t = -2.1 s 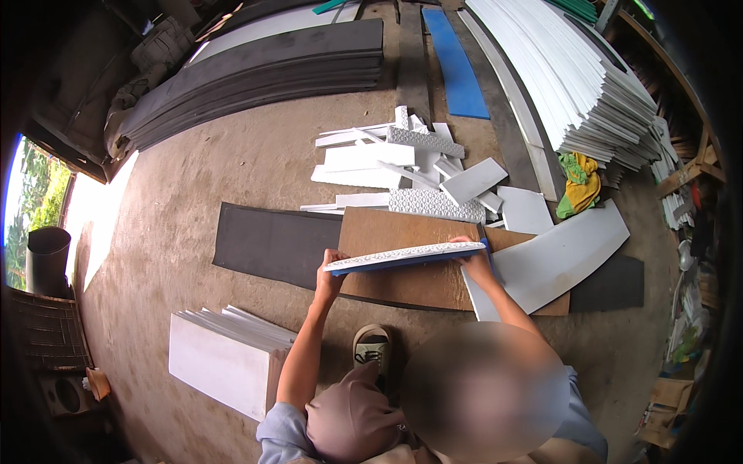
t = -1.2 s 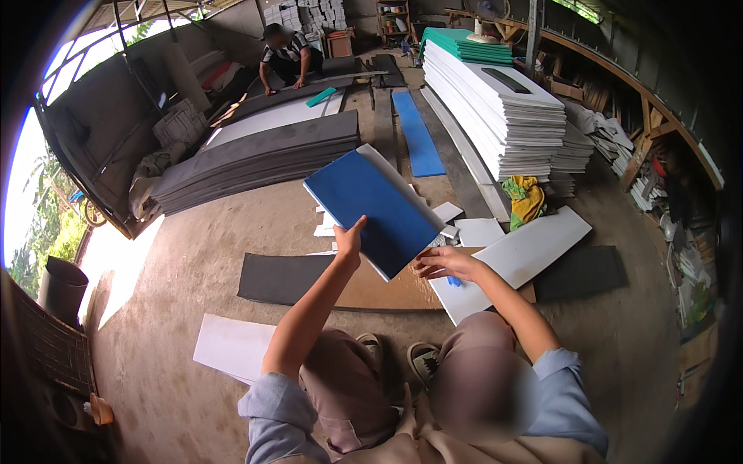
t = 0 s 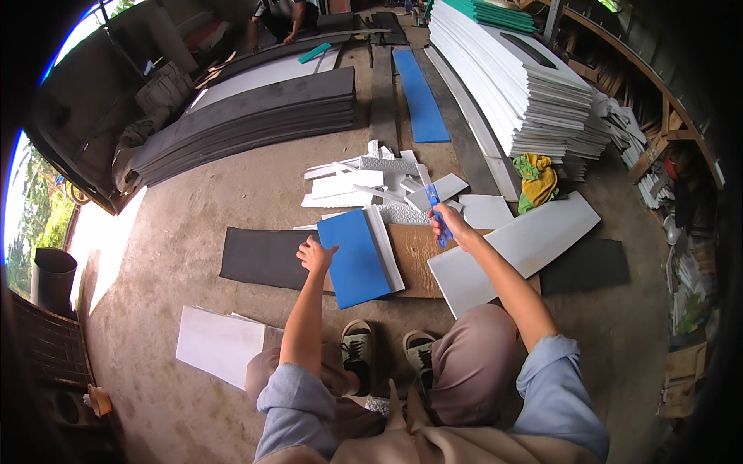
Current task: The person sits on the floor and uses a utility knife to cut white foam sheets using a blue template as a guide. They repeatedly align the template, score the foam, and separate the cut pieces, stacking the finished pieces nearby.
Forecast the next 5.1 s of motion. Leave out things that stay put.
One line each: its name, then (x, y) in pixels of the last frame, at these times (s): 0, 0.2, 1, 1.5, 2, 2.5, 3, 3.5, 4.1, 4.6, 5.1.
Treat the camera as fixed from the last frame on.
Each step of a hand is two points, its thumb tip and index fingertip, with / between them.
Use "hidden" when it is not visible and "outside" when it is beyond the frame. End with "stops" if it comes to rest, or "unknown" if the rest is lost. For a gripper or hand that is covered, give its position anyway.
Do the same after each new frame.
blue utility knife: (435, 209) (440, 200) (412, 219) (387, 238) (382, 235) (387, 249) (409, 313) (392, 256) (383, 237) (406, 312) (392, 246)
left hand: (336, 250)/(309, 239) (321, 232)/(296, 215) (340, 275)/(325, 243) (376, 283)/(362, 237) (374, 284)/(360, 236) stops
right hand: (434, 204)/(433, 219) (438, 183)/(439, 211) (404, 211)/(410, 207) (380, 230)/(388, 226) (367, 219)/(374, 217) (378, 241)/(380, 248) (399, 294)/(403, 291) (383, 246)/(390, 245) (374, 231)/(376, 237) (396, 294)/(399, 294) (383, 234)/(388, 235)

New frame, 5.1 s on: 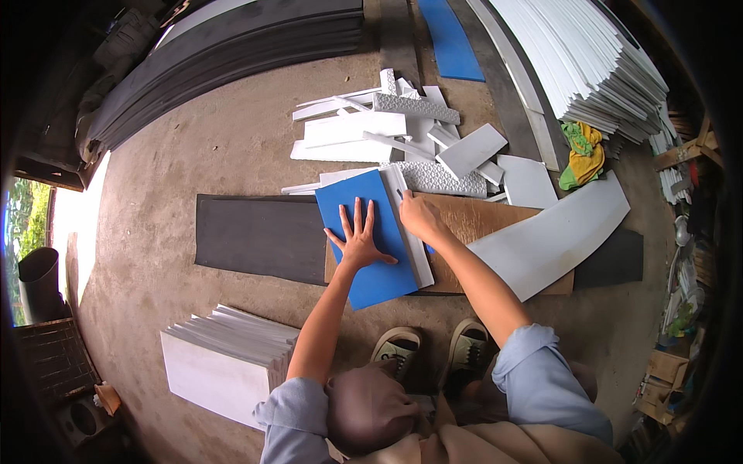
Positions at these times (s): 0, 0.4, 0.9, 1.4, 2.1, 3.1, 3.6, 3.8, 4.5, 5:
blue rectangular template: (366, 239) (366, 239) (366, 239) (359, 235) (363, 216) (363, 213) (361, 212) (340, 207) (339, 273) (339, 273)
white rectangular foam piece with textured back: (407, 239) (407, 239) (407, 239) (405, 238) (402, 208) (397, 200) (389, 205) (385, 205) (399, 182) (407, 196)
blue utility knife: (416, 223) (398, 200) (421, 273) (429, 313) (432, 285) (476, 253) (476, 253) (476, 253) (475, 252) (474, 220)
left hand: (392, 266)/(367, 203) (394, 267)/(371, 204) (392, 259)/(370, 201) (392, 273)/(378, 238) (397, 274)/(385, 228) (401, 275)/(384, 230) (396, 276)/(402, 248) (376, 268)/(380, 241) (364, 172)/(341, 148) (387, 175)/(361, 141)
right hand: (403, 205)/(409, 204) (384, 180)/(387, 181) (407, 253)/(409, 249) (417, 289)/(419, 283) (417, 270)/(423, 265) (425, 247)/(433, 223) (416, 236)/(421, 228) (427, 225)/(431, 218) (473, 234)/(479, 231) (465, 225)/(474, 216)

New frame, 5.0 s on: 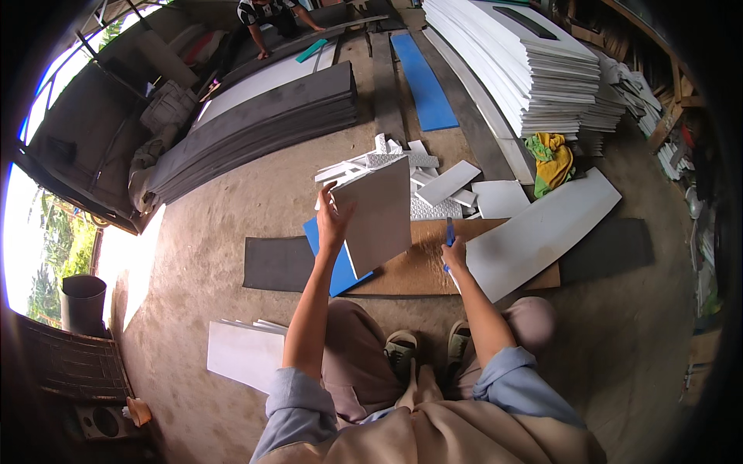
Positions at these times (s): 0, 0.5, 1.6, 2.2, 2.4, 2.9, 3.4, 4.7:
white rectangular foam piece with textured back: (374, 217) (395, 226) (393, 238) stops
blue utility knife: (449, 238) (468, 183) (420, 228) (417, 224) (422, 234) (421, 230) (415, 217) (425, 270)
left hand: (354, 203)/(337, 185) (375, 216)/(370, 204) (399, 213)/(398, 202) (398, 216)/(397, 204) (395, 217)/(397, 206) (395, 214)/(398, 202) (397, 213)/(396, 204) (413, 216)/(403, 207)
right hand: (445, 244)/(452, 236) (465, 197)/(470, 190) (420, 236)/(431, 236) (417, 233)/(429, 235) (422, 242)/(433, 244) (424, 239)/(435, 237) (416, 226)/(426, 227) (424, 276)/(432, 279)

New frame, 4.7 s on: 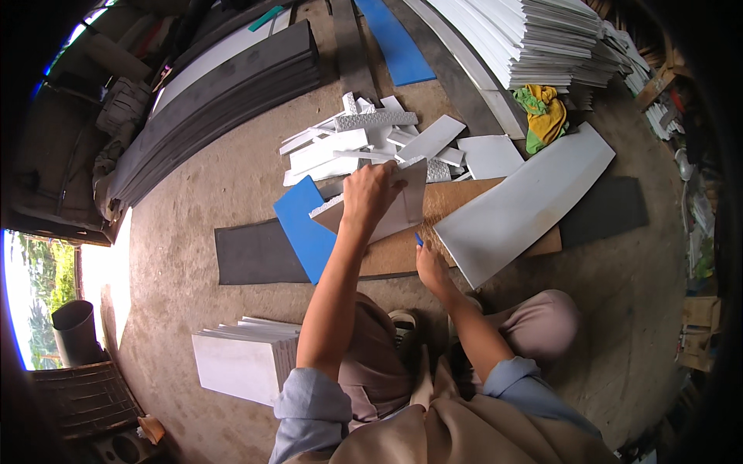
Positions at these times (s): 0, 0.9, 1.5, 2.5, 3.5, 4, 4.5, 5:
white rectangular foam piece with textured back: (381, 211) (375, 188) (418, 215) (401, 234) (395, 239) (396, 244) (382, 226) (381, 204)
blue utility knife: (419, 241) (451, 232) (456, 132) (423, 141) (419, 154) (418, 158) (455, 149) (463, 159)
left hand: (403, 185)/(390, 175) (345, 154)/(326, 154) (377, 165)/(361, 164) (371, 174)/(366, 162) (377, 176)/(373, 182) (385, 181)/(380, 178) (368, 178)/(330, 157) (426, 212)/(389, 151)
right hand: (418, 247)/(426, 249) (450, 242)/(455, 248) (435, 164)/(442, 150) (398, 167)/(412, 160) (394, 188)/(409, 176) (396, 190)/(409, 172) (424, 162)/(441, 153) (429, 164)/(450, 159)

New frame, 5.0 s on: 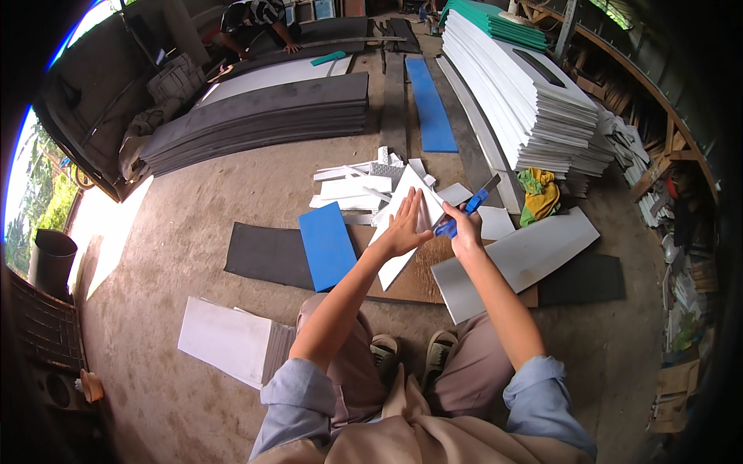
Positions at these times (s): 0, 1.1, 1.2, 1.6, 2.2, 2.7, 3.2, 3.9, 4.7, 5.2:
white rectangular foam piece with textured back: (402, 226) (397, 188) (397, 188) (397, 189) (399, 189) (397, 203) (396, 199) (398, 203) (390, 209) (406, 207)
blue utility knife: (469, 205) (437, 206) (436, 207) (438, 208) (437, 207) (435, 205) (437, 207) (438, 206) (468, 195) (476, 190)
left hand: (434, 240)/(418, 189) (402, 197)/(394, 165) (402, 197)/(393, 165) (400, 198)/(392, 165) (403, 197)/(394, 167) (408, 202)/(404, 174) (405, 203)/(400, 176) (409, 209)/(407, 183) (427, 220)/(441, 196) (419, 215)/(425, 194)
right hand: (444, 204)/(459, 204) (435, 211)/(453, 224) (435, 212)/(453, 225) (435, 212)/(452, 226) (435, 212)/(450, 225) (433, 208)/(448, 223) (436, 210)/(451, 226) (437, 207)/(451, 224) (446, 197)/(459, 206) (458, 204)/(468, 206)

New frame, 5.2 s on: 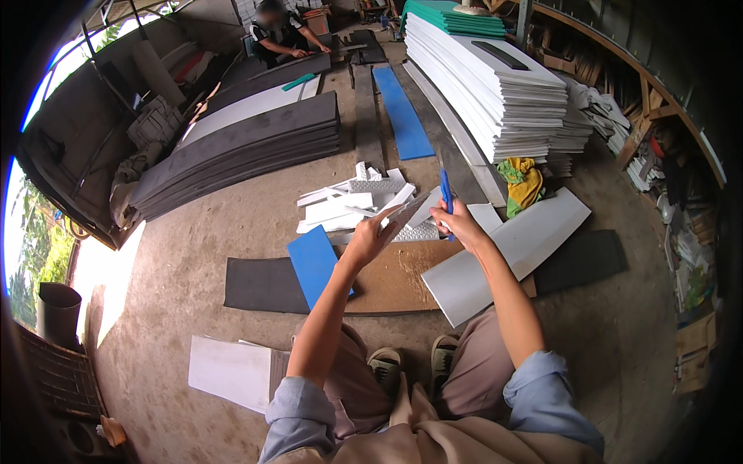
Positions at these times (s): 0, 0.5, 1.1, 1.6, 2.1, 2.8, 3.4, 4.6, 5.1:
white rectangular foam piece with textured back: (377, 223) (352, 239) (300, 264) (233, 256) (210, 366) (227, 370) stops
blue utility knife: (446, 193) (435, 204) (397, 262) hidden hidden (385, 273) (396, 255) (506, 252) (425, 255)
long white foam sheet: (511, 252) (511, 252) (511, 252) (511, 252) (511, 252) (511, 252) (511, 252) (467, 246) (459, 252)
narrow white foam strip: (416, 209) (388, 210) stops
left hand: (394, 227)/(397, 205) (314, 214)/(302, 206) (252, 267)/(245, 272) (227, 284)/(219, 283) (221, 407)/(210, 398) (242, 356)/(208, 359) (366, 276)/(358, 260) (365, 239)/(352, 238) (346, 294)/(332, 284)
right hand: (431, 210)/(442, 209) (423, 214)/(430, 212) (406, 268)/(407, 254) (277, 217)/(274, 240) (234, 349)/(223, 324) (267, 316)/(252, 302) (410, 266)/(408, 252) (505, 269)/(510, 262) (431, 278)/(437, 255)

